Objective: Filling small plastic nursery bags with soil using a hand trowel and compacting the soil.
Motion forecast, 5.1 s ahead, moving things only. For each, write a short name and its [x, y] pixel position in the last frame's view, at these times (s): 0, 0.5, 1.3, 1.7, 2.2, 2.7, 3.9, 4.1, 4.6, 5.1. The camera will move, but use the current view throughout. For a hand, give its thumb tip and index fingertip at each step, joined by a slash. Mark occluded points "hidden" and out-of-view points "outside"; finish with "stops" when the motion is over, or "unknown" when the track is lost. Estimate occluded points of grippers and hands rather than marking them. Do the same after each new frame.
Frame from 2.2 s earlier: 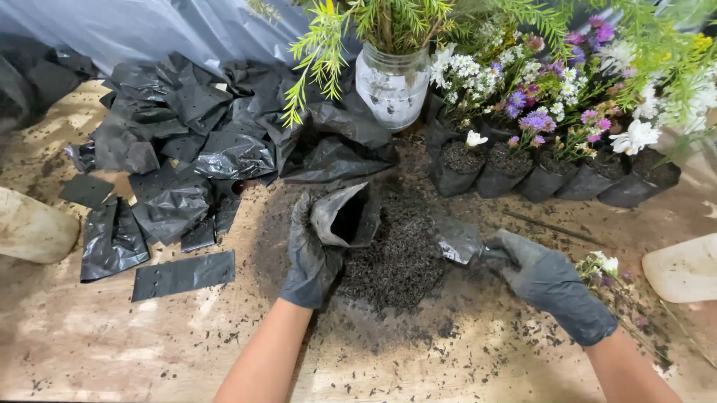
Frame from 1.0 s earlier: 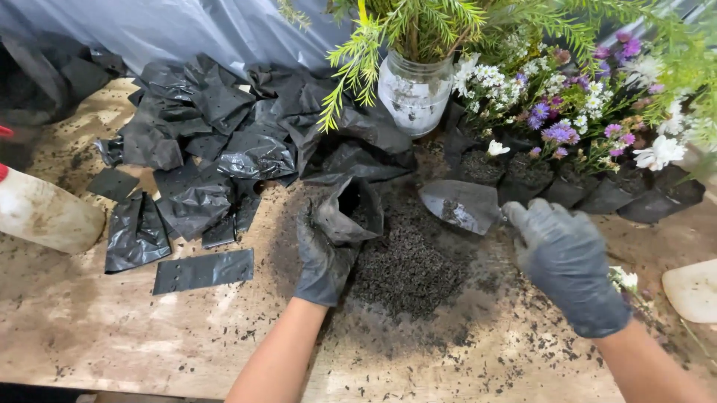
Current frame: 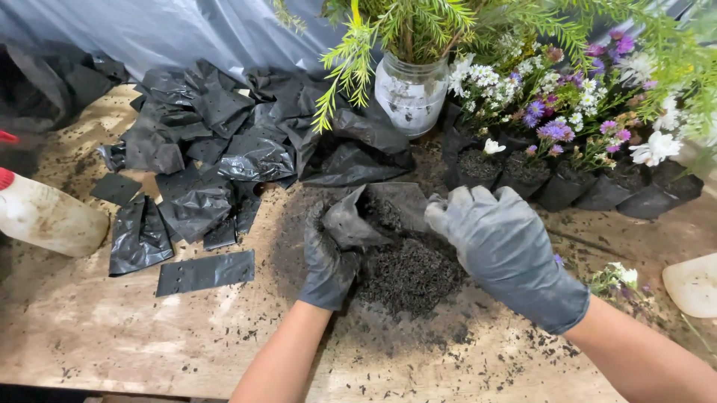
open black plastic nursery bag: [356, 219] [322, 209] [341, 213] [331, 209] [358, 219] [401, 233] [428, 248] [426, 248] [425, 239] [423, 241]
black-handled hand trowel: [417, 210] [404, 249] [455, 257] [414, 266] [491, 238] [543, 237] stops
thin wooden stick: [578, 241] [578, 241] [578, 241] [578, 241] [578, 241] [578, 241] hidden hidden [544, 222] [448, 227]
left hand: [315, 205]/[336, 192] [283, 208]/[300, 190] [297, 213]/[318, 197] [290, 209]/[308, 194] [324, 205]/[350, 188] [363, 210]/[379, 216] [411, 237]/[421, 227] [417, 238]/[424, 237] [410, 216]/[420, 220] [396, 243]/[402, 228]
right hand: [451, 210]/[444, 210] [428, 284]/[420, 274] [468, 300]/[474, 285] [417, 307]/[416, 279] [519, 283]/[519, 260] [422, 235]/[417, 203] [560, 236]/[553, 228] [570, 235]/[547, 212] [562, 230]/[562, 219] [466, 211]/[451, 199]

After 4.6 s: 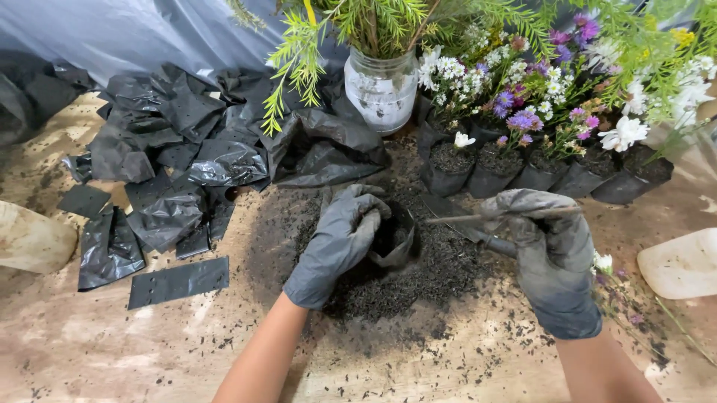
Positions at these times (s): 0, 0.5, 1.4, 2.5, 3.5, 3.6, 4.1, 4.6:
thin wooden stick: [502, 215] [415, 223] [414, 227] [421, 225] [392, 232] [396, 236] [412, 227] [411, 225]
left hand: [376, 215]/[387, 217] [367, 241]/[372, 226] [379, 260]/[386, 244] [340, 232]/[352, 214] [348, 239]/[360, 222] [356, 239]/[362, 222] [379, 243]/[383, 236] [377, 247]/[387, 219]
right hand: [519, 223]/[520, 211] [434, 207]/[417, 195] [414, 213]/[414, 209] [430, 200]/[425, 202] [405, 215]/[400, 219] [414, 213]/[413, 217] [421, 210]/[417, 207] [434, 200]/[422, 202]

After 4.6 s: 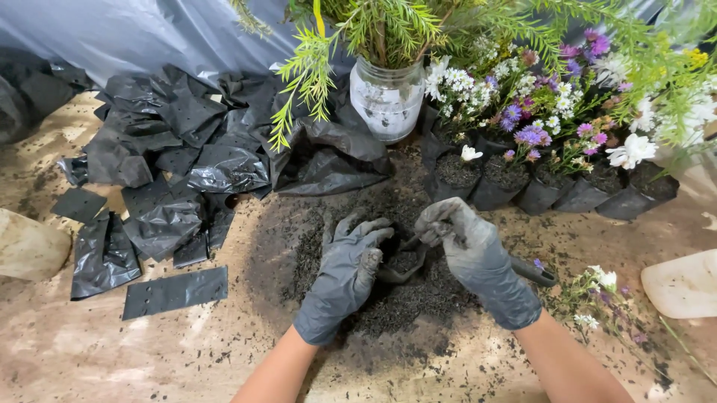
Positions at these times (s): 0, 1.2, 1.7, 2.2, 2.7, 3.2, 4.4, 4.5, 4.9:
thin wooden stick: [414, 240] [423, 233] [427, 221] [415, 229] [410, 244] [400, 244] [411, 237] [409, 239] [412, 248]
left hand: [379, 259]/[389, 231] [411, 276]/[404, 266] [418, 278]/[412, 264] [375, 245]/[391, 228] [370, 245]/[389, 217] [371, 241]/[385, 228] [381, 246]/[387, 221] [382, 249]/[390, 232] [376, 261]/[377, 254]
right hand: [438, 214]/[426, 216] [438, 216]/[436, 218] [446, 204]/[437, 212] [431, 210]/[426, 209] [417, 235]/[410, 228] [413, 244]/[418, 231] [425, 222]/[431, 217] [430, 212]/[426, 218] [418, 231]/[422, 227]

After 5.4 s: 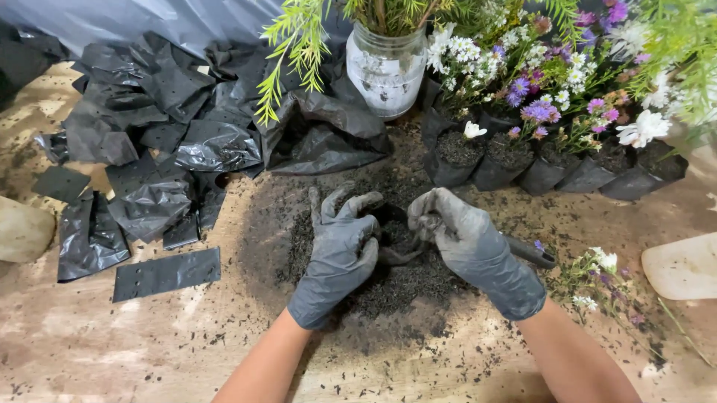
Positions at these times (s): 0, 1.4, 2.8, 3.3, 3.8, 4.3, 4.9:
black-handled hand trowel: [515, 245] [515, 245] [515, 245] [515, 245] [515, 245] [498, 241] [526, 308]
thin wooden stick: [418, 234] [416, 213] [408, 221] [456, 201] hidden hidden [525, 247]
left hand: [376, 245]/[374, 237] [353, 217]/[351, 201] [347, 215]/[360, 210] [342, 214]/[357, 216] [347, 201]/[360, 208] [341, 225]/[349, 204] [344, 215]/[357, 213]
right hand: [414, 217]/[415, 212] [430, 198]/[432, 196] [439, 222]/[417, 208] [477, 186]/[483, 182] [518, 237]/[516, 214] [512, 263]/[504, 246] [556, 317]/[546, 286]

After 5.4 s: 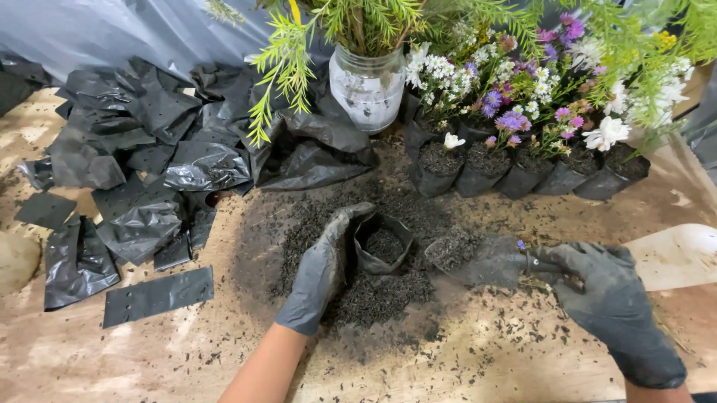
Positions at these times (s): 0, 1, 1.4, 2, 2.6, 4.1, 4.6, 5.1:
black-handled hand trowel: [510, 261] [496, 243] [496, 240] [457, 213] [488, 207] stops
thin wooden stick: [513, 245] [513, 245] hidden hidden [522, 224] [433, 226] stops
bunch of loose flower cuttings: [592, 268] [592, 268] [592, 268] [592, 268] hidden [576, 268] [615, 283] [605, 277]
left hand: [340, 222]/[351, 212] [342, 228]/[353, 216] [337, 223]/[353, 212] [337, 222]/[351, 220] [338, 216]/[355, 232] [378, 243]/[372, 228] [377, 238]/[373, 224] [381, 245]/[381, 224]
right hand: [561, 284]/[545, 253] [524, 256]/[518, 241] [538, 260]/[528, 234] [488, 230]/[495, 202] [517, 231]/[520, 212] [559, 286]/[579, 258] [561, 270]/[569, 259] [609, 292]/[612, 271]

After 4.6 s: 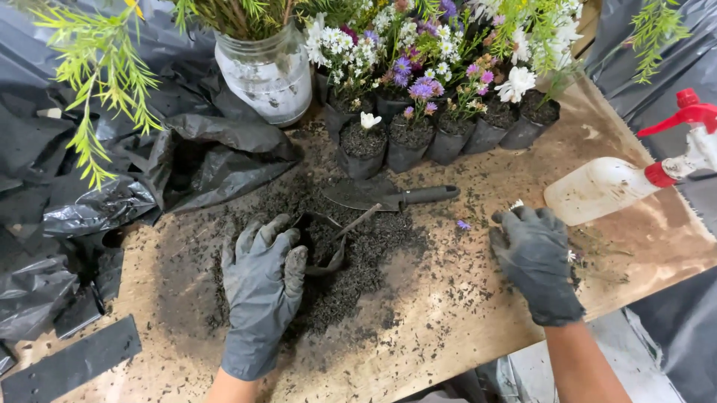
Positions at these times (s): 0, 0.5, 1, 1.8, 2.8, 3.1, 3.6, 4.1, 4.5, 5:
open black plastic nursery bag: [317, 244] [320, 248] [311, 246] [315, 252] [311, 254] [316, 251] [318, 249] [317, 250] [314, 250] [307, 254]
thin wooden stick: [357, 221] [357, 221] [324, 219] [338, 238] [350, 212] [353, 209] [326, 213] [321, 235] [329, 241] [342, 206]
bunch of loose flower cuttings: [538, 235] [528, 232] [526, 248] stops
left hand: [299, 251]/[296, 233] [304, 258]/[304, 231] [293, 251]/[287, 228] [288, 262]/[290, 261] [288, 247]/[302, 226] [298, 264]/[304, 248] [292, 261]/[288, 254] [298, 264]/[292, 256] [290, 263]/[289, 258] [281, 228]/[286, 221]
right hand: [492, 231]/[498, 218] [535, 243]/[535, 222] [321, 206]/[314, 197] [319, 240]/[316, 233] [323, 225]/[320, 220] [342, 200]/[340, 200] [316, 197]/[318, 198] [310, 223]/[310, 222] [319, 238]/[316, 231] [334, 191]/[329, 192]

